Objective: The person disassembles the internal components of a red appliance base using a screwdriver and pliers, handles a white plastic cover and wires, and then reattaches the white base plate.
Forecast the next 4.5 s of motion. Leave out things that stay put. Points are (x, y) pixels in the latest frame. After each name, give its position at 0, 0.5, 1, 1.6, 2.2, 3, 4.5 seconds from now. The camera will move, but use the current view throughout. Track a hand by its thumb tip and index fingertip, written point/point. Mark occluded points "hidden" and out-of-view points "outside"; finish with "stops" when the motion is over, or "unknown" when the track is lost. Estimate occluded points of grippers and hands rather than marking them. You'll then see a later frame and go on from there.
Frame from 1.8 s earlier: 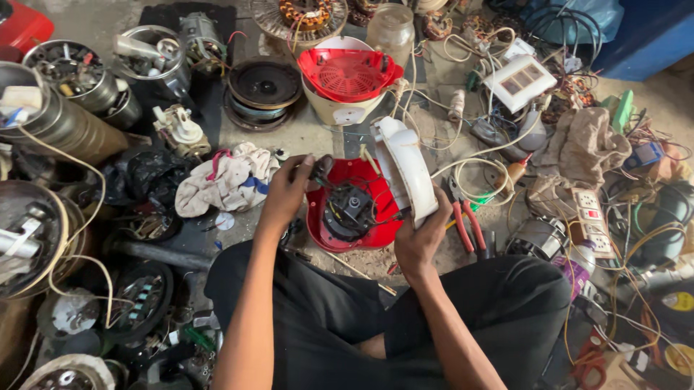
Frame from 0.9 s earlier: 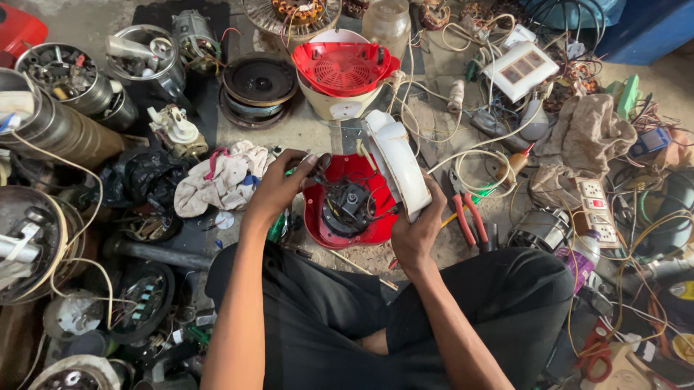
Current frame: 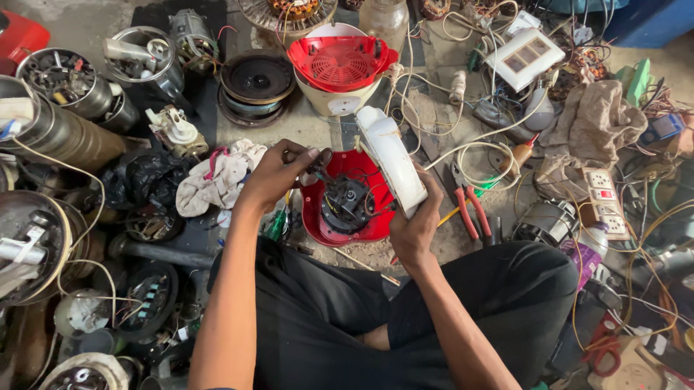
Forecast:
white vented base plate: (390, 159) (391, 159) (389, 157) (389, 157) (389, 156) (353, 197) (349, 190)
left hand: (314, 152)/(309, 155) (311, 155)/(307, 159) (312, 157)/(312, 154) (311, 157)/(310, 154) (310, 158)/(310, 156) (301, 161)/(303, 152) (306, 159)/(325, 156)
right hand: (406, 194)/(422, 172) (405, 196)/(423, 170) (404, 197)/(422, 170) (402, 195)/(421, 170) (403, 193)/(421, 167) (358, 253)/(350, 213) (361, 239)/(347, 202)

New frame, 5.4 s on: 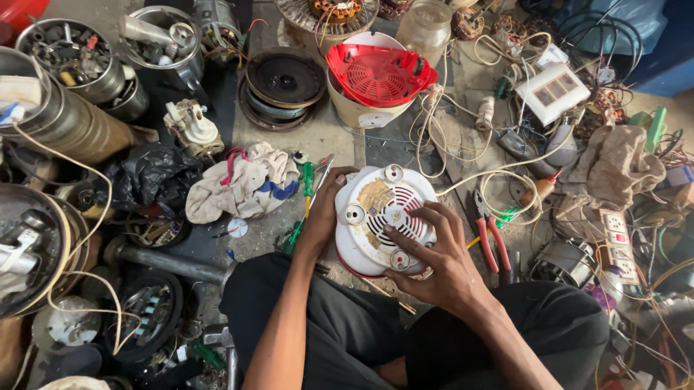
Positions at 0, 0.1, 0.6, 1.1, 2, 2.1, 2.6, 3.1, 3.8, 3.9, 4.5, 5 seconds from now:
white vented base plate: (386, 219) (388, 219) (386, 223) (396, 211) (396, 213) (397, 210) (345, 185) (392, 190) (410, 188) (401, 182) (363, 176) (410, 200)
red appliance housing with motor: (378, 231) (380, 230) (379, 232) (396, 232) stops
white power cord: (506, 184) (506, 184) (506, 184) (506, 184) (514, 190) (515, 189) (534, 193) (531, 197) (536, 203) (541, 205) (536, 204) (543, 206)
left hand: (342, 178)/(360, 176) (342, 178)/(359, 175) (342, 179)/(360, 177) (356, 176)/(351, 142) (403, 253)/(388, 196) (399, 244)/(382, 198) (333, 212)/(312, 186) (395, 227)/(374, 185) (420, 219)/(402, 179) (409, 208)/(386, 175) (369, 200)/(340, 173) (412, 246)/(393, 192)
right hand: (393, 276)/(386, 234) (397, 275)/(388, 235) (397, 279)/(389, 238) (403, 260)/(441, 182) (403, 175)/(389, 164) (413, 172)/(399, 162) (483, 212)/(477, 191) (456, 272)/(449, 249) (448, 264)/(448, 252) (447, 263)/(447, 244) (434, 236)/(433, 229) (430, 241)/(421, 235)

